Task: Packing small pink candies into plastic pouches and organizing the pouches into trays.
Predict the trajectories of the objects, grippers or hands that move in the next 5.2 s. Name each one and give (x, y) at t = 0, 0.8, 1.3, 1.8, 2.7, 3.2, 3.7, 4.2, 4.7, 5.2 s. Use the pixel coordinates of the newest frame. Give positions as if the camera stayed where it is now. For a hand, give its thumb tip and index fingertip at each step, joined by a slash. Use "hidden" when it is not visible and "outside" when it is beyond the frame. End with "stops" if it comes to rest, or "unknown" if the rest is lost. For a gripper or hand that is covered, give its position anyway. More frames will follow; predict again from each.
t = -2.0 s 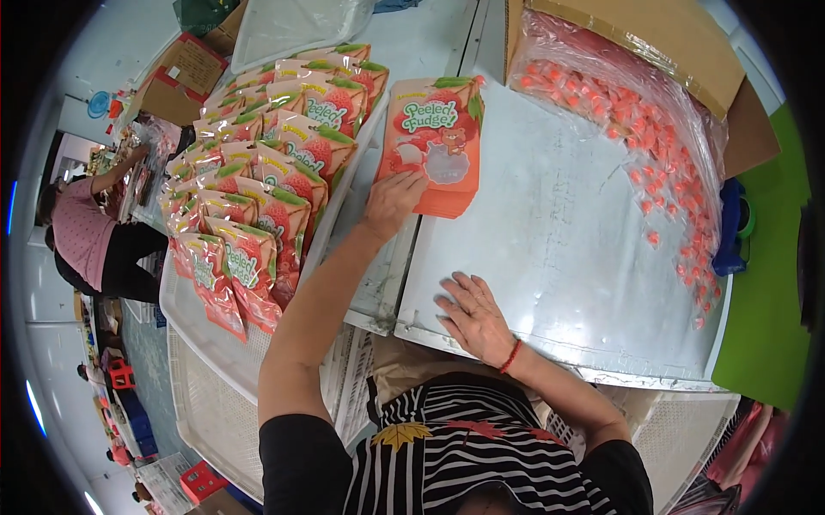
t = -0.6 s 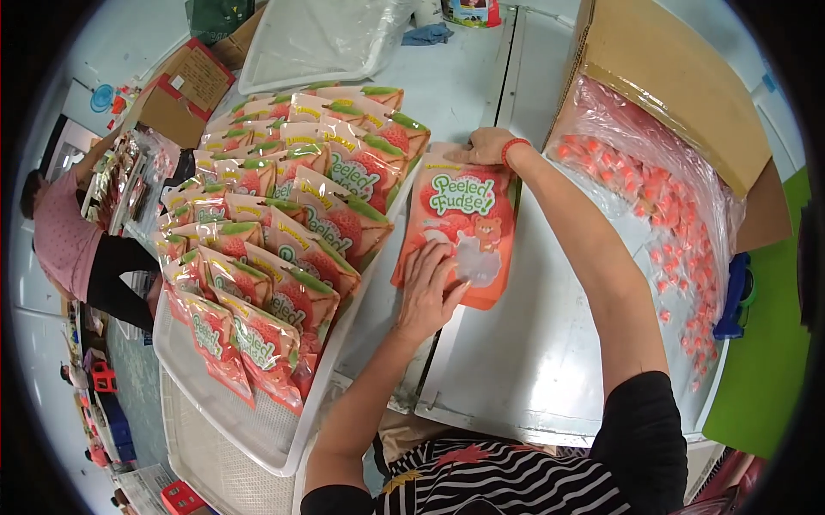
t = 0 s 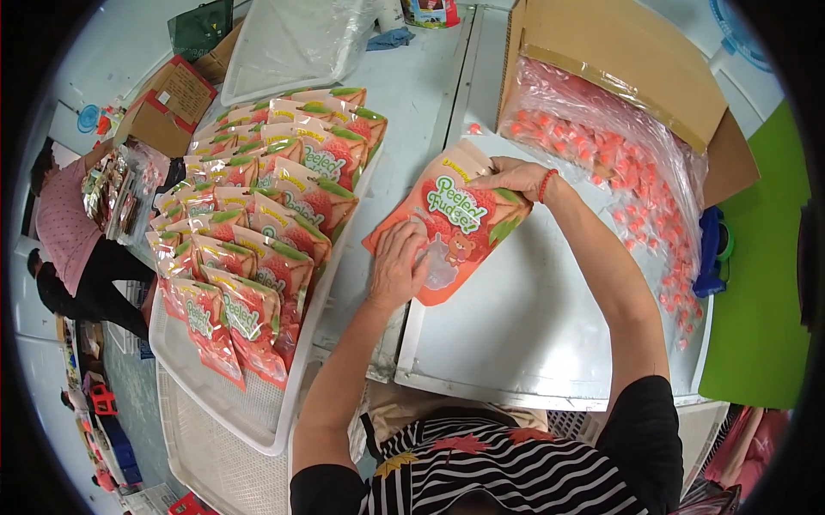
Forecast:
stack of empty pink pouches: (451, 221) (426, 258) (424, 255) (432, 270) (439, 234) (454, 242) (426, 208) (422, 214) (421, 214) (434, 209)
handful of pink wrapped candies: hidden hidden hidden hidden hidden hidden hidden (555, 144) (580, 143) (620, 171)
left hand: (426, 255)/(423, 236) (417, 231)/(406, 208) (492, 296)/(460, 248) (451, 322)/(465, 292) (452, 300)/(448, 269) (453, 307)/(454, 281) (416, 251)/(418, 229) (408, 258)/(412, 241) (400, 261)/(409, 242) (428, 270)/(427, 232)
right hand: (466, 184)/(466, 183) (448, 272)/(473, 255) (529, 267)/(526, 256) (464, 149)/(464, 130) (504, 257)/(509, 232) (519, 246)/(523, 236) (467, 241)/(470, 237) (542, 128)/(548, 119) (547, 129)/(551, 119) (611, 189)/(601, 161)

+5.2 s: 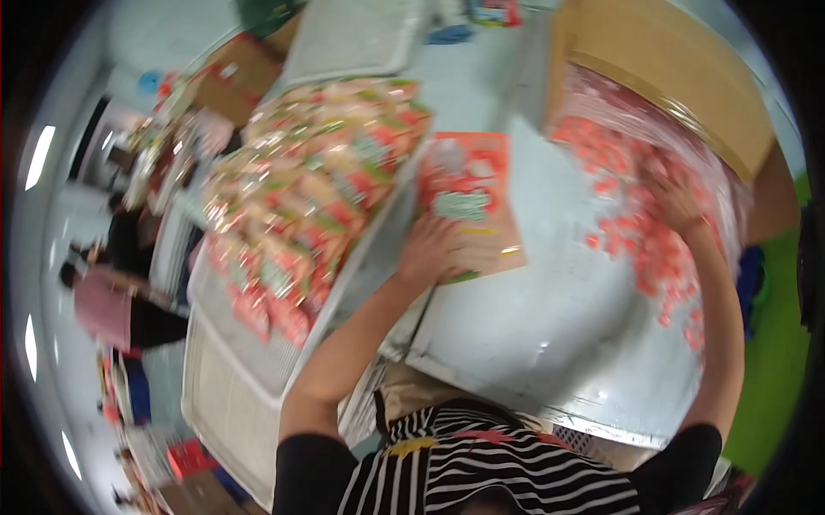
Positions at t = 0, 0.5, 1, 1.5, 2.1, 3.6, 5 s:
stack of empty pink pouches: (467, 203) (444, 208) stops
empty pink fudge pouch: hidden (513, 205) (488, 241) stops
pile of filled fudge pouches: (303, 193) (303, 193) (303, 193) (311, 195) (300, 200) (300, 179) (330, 165)
left hand: (454, 262)/(457, 225) (509, 256)/(510, 247) (457, 283)/(421, 230) (251, 265)/(233, 263) (252, 260)/(225, 262) (354, 247)/(280, 219) (243, 186)/(236, 186)
right hand: (650, 205)/(642, 174) (541, 272)/(537, 244) (571, 263)/(568, 255) (302, 320)/(279, 293) (319, 305)/(287, 274) (342, 297)/(369, 291) (309, 266)/(291, 249)

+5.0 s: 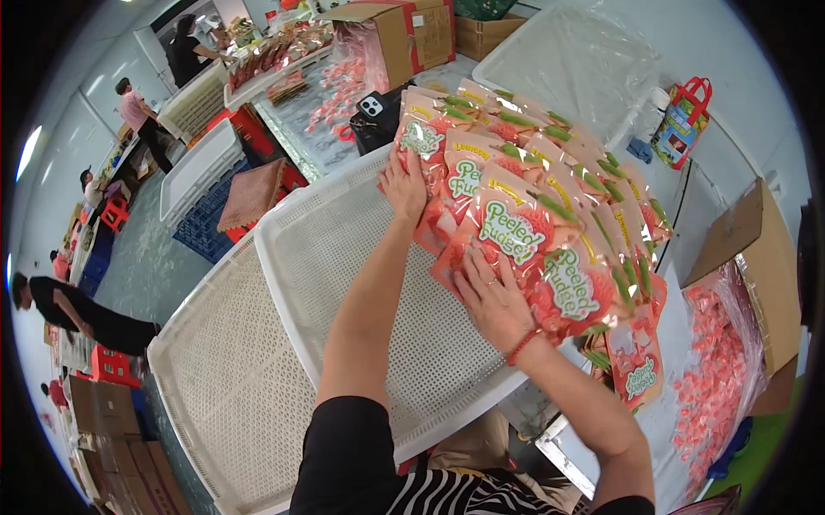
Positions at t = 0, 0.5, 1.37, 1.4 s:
pile of filled fudge pouches: (528, 206) (517, 201) (581, 254) (581, 254)
left hand: (413, 153)/(393, 144) (403, 153)/(379, 145) (542, 208)/(534, 179) (579, 257)/(576, 229)
right hand: (470, 301)/(458, 269) (479, 303)/(461, 277) (493, 428)/(484, 409) (499, 435)/(492, 419)

